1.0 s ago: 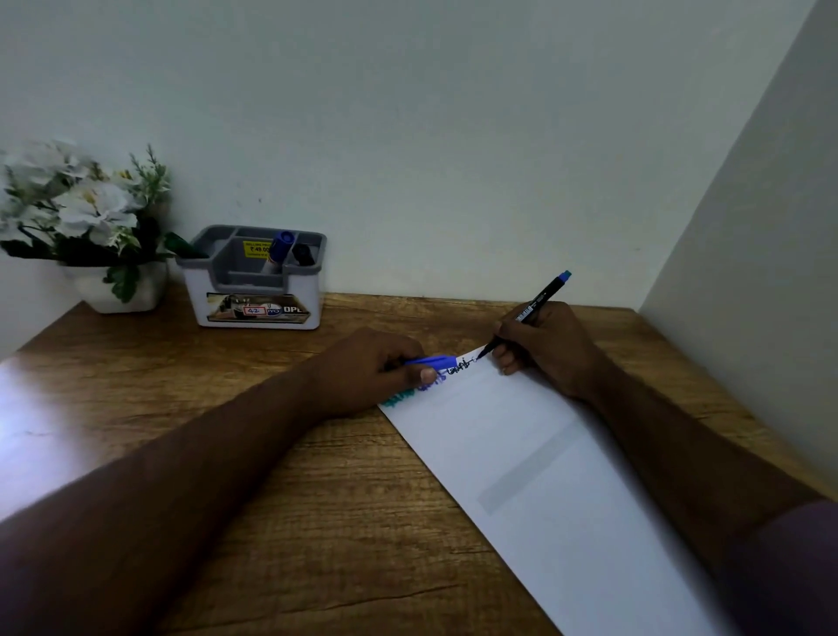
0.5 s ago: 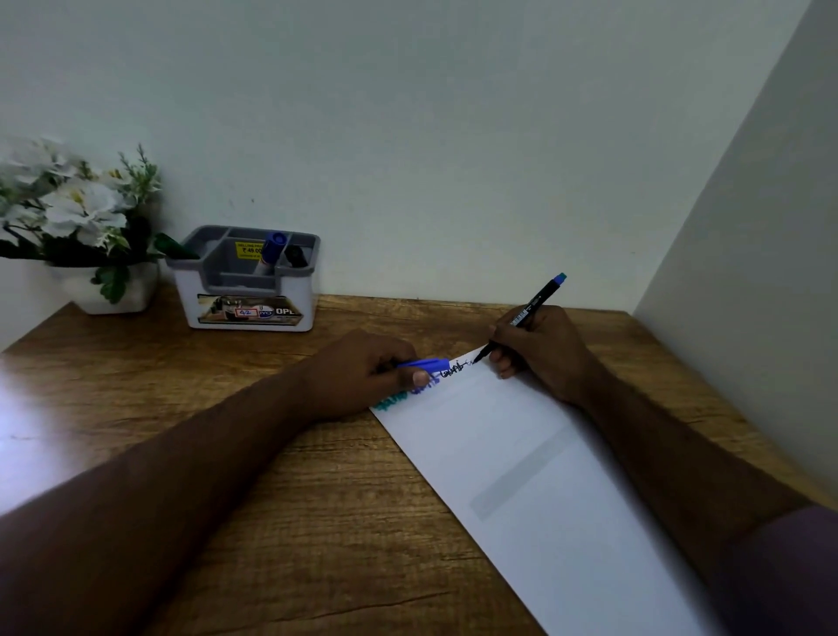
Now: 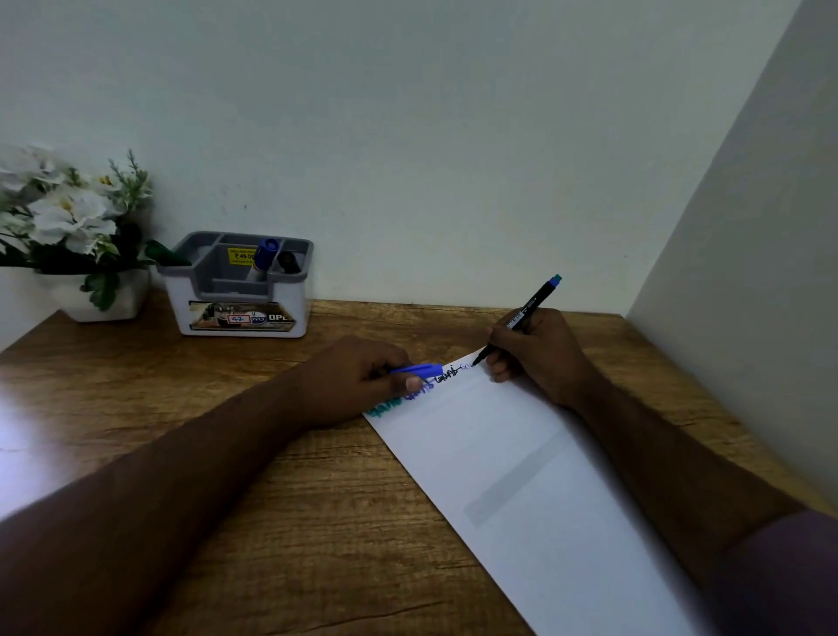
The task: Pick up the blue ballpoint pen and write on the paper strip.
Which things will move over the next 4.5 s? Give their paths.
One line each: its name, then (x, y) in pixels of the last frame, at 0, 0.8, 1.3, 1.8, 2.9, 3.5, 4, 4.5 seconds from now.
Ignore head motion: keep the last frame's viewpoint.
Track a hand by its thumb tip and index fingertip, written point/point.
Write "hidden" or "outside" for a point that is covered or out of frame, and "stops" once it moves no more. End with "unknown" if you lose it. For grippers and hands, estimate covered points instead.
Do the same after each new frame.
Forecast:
black ballpoint pen with blue end: (517, 319) (523, 317) (527, 318) (535, 299) (486, 329) (504, 319) (472, 342) (442, 278)
blue pen cap: (420, 371) (421, 371) (421, 372) (421, 368) (423, 359) (416, 355) (412, 357) (378, 285)
left hand: (428, 372)/(416, 381) (432, 377)/(420, 378) (430, 375)/(423, 377) (430, 371)/(421, 379) (419, 364)/(409, 386) (415, 360)/(407, 379) (415, 361)/(407, 377) (366, 326)/(370, 297)
right hand: (488, 331)/(489, 344) (495, 329)/(497, 339) (499, 327)/(495, 339) (502, 298)/(492, 312) (449, 334)/(435, 337) (475, 316)/(459, 324) (434, 352)/(417, 348) (399, 286)/(386, 277)

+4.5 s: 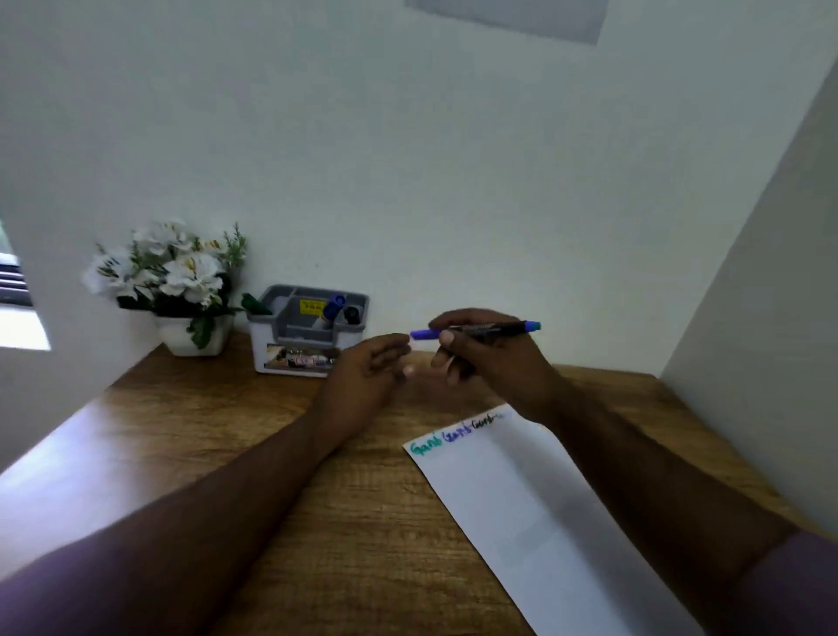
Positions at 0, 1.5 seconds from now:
black ballpoint pen with blue end: (482, 330) (344, 308)
blue pen cap: (426, 334) (348, 285)
left hand: (412, 369)/(416, 343) (381, 380)/(384, 377)
right hand: (445, 336)/(433, 327) (402, 390)/(403, 402)

